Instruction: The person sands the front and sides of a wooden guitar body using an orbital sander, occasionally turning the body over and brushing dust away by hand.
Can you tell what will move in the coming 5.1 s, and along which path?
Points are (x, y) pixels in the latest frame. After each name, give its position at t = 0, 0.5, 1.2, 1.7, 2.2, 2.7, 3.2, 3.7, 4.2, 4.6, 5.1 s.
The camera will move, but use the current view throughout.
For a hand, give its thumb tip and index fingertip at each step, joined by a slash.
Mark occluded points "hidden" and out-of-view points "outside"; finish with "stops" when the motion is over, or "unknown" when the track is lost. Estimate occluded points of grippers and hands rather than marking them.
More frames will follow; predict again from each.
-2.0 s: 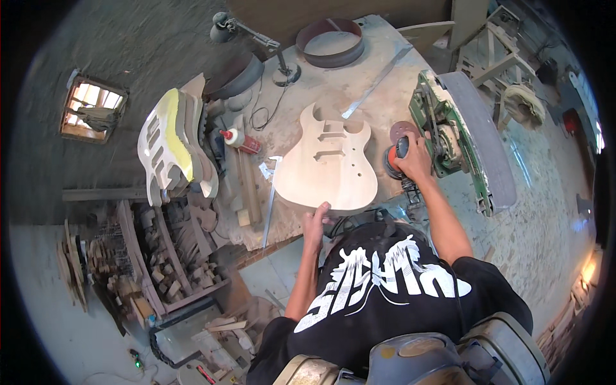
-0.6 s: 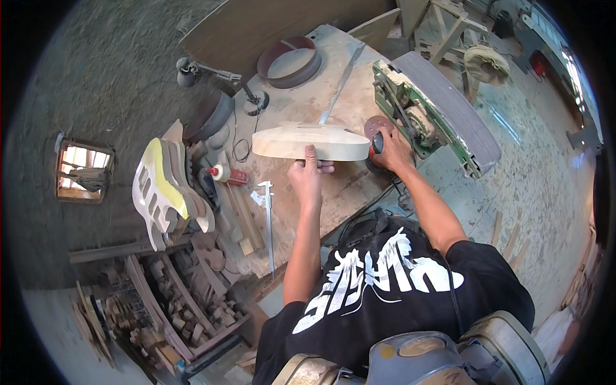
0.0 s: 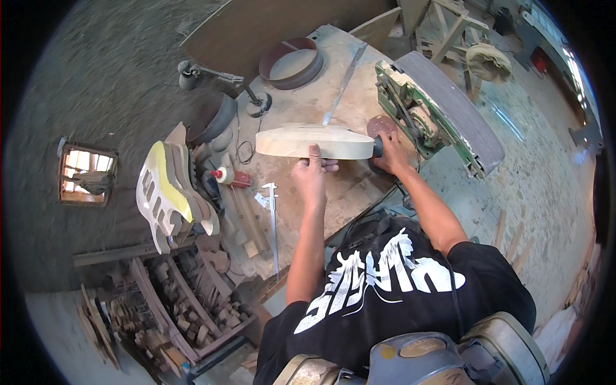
unfinished wooden guitar body: (315, 141) (315, 143) (314, 171) (326, 156) (337, 148) (332, 164) (333, 157) (338, 157) stops
left hand: (311, 142)/(323, 152) (313, 142)/(328, 153) (300, 196)/(298, 192) (328, 192)/(316, 183) (343, 205)/(326, 186) (336, 222)/(319, 203) (331, 207)/(309, 187) (337, 183)/(323, 158) (354, 156)/(336, 118) (355, 168)/(336, 130) (357, 145)/(336, 109)
right hand: (375, 158)/(379, 133) (383, 153)/(387, 131) (361, 187)/(361, 183) (366, 191)/(367, 185) (332, 199)/(324, 170) (332, 194)/(321, 172) (347, 151)/(337, 132) (383, 178)/(389, 160) (408, 191)/(412, 183) (395, 187)/(397, 179) (403, 189)/(404, 182)

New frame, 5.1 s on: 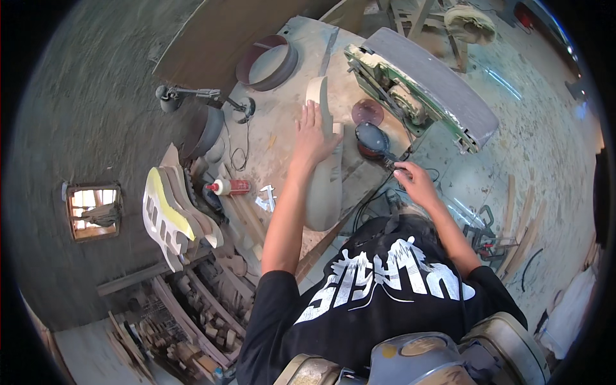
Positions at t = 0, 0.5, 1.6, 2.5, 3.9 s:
unfinished wooden guitar body: (324, 156) (323, 154) (321, 150) (315, 166) (298, 158)
left hand: (341, 137)/(314, 104) (345, 143)/(314, 112) (332, 175)/(310, 151) (324, 219)/(289, 220) (287, 148)/(272, 156)
right hand: (395, 174)/(396, 166) (391, 171)/(391, 163) (405, 164)/(404, 159) (325, 176)/(313, 149) (372, 192)/(371, 180)

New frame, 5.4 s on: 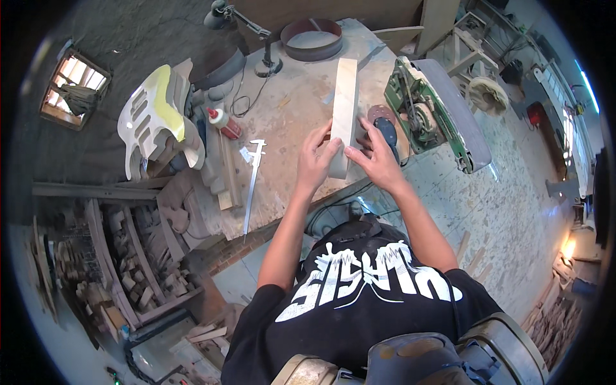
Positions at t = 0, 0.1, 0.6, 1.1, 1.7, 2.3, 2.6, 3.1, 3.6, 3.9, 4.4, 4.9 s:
unfinished wooden guitar body: (344, 116) (345, 115) (345, 117) (355, 116) (360, 117) (353, 115) (345, 116) (345, 117) (344, 117) (337, 109) (302, 124) (305, 139)
left hand: (339, 141)/(333, 122) (338, 135)/(332, 119) (334, 132)/(330, 125) (346, 135)/(342, 131) (355, 138)/(348, 128) (344, 140)/(339, 128) (340, 151)/(331, 131) (346, 169)/(331, 142) (357, 171)/(336, 140) (341, 151)/(322, 135) (279, 136)/(273, 132) (270, 154)/(271, 153)
right hand: (347, 150)/(363, 118) (348, 152)/(363, 120) (348, 155)/(362, 123) (359, 153)/(370, 126) (365, 152)/(375, 129) (349, 166)/(369, 125) (344, 171)/(362, 127) (343, 179)/(360, 133) (359, 195)/(368, 166) (366, 201)/(371, 181) (364, 200)/(365, 187) (361, 194)/(359, 187)

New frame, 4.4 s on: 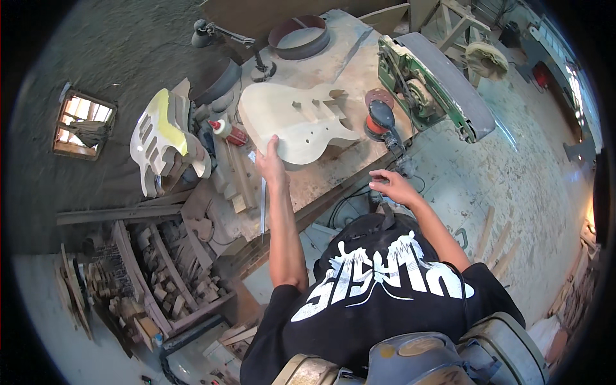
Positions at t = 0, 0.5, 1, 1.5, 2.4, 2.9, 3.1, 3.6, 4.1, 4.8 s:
unfinished wooden guitar body: (296, 120) (304, 134) (312, 128) (315, 126) (312, 130) (313, 129) (315, 130) (317, 136) (322, 145) (326, 165)
left hand: (275, 136)/(271, 133) (271, 155)/(274, 153) (283, 166)/(291, 158) (286, 171)/(302, 161) (285, 172)/(299, 161) (288, 172)/(302, 162) (288, 173)/(303, 163) (299, 176)/(311, 168) (310, 186)/(322, 179) (331, 208)/(340, 200)
right hand: (371, 185)/(371, 173) (366, 179)/(365, 173) (355, 178)/(355, 165) (311, 212)/(294, 179) (319, 175)/(309, 150) (327, 169)/(322, 140) (329, 171)/(327, 142) (329, 168)/(334, 148) (386, 121)/(395, 102) (391, 129)/(391, 103)

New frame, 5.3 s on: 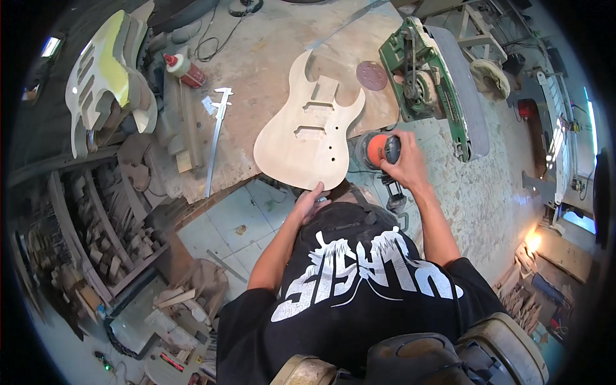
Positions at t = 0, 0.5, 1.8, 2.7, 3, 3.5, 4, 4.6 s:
orange and black orbital sander: (380, 150) (352, 152) (360, 110) (358, 111) (354, 116) (352, 117) (379, 112) (378, 106)
left hand: (320, 183)/(323, 189) (294, 153)/(266, 134) (302, 154)/(267, 128) (302, 153)/(267, 128) unknown
right hand: (387, 158)/(394, 133) (361, 164)/(360, 138) (367, 125)/(367, 98) (364, 127)/(362, 100) (361, 130)/(359, 103) (359, 133)/(355, 106) (383, 125)/(389, 99) (380, 114)/(385, 90)

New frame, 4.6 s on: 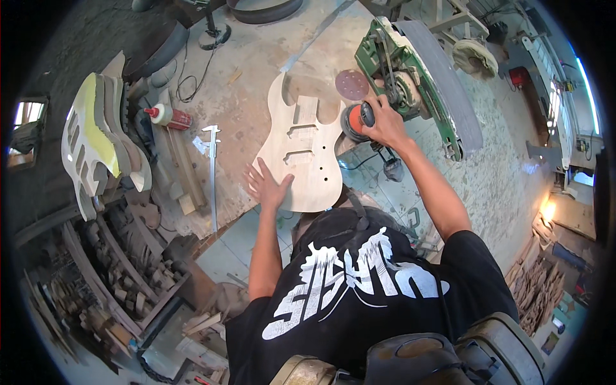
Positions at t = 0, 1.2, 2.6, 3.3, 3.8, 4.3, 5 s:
orange and black orbital sander: (360, 119) (341, 147) (349, 185) (358, 183) (363, 189) (346, 179) (347, 175)
right hand: (365, 125)/(366, 99) (353, 160)/(337, 139) (357, 197)/(347, 173) (361, 189)/(353, 167) (368, 201)/(367, 174) (353, 188)/(347, 163) (354, 184)/(349, 159)

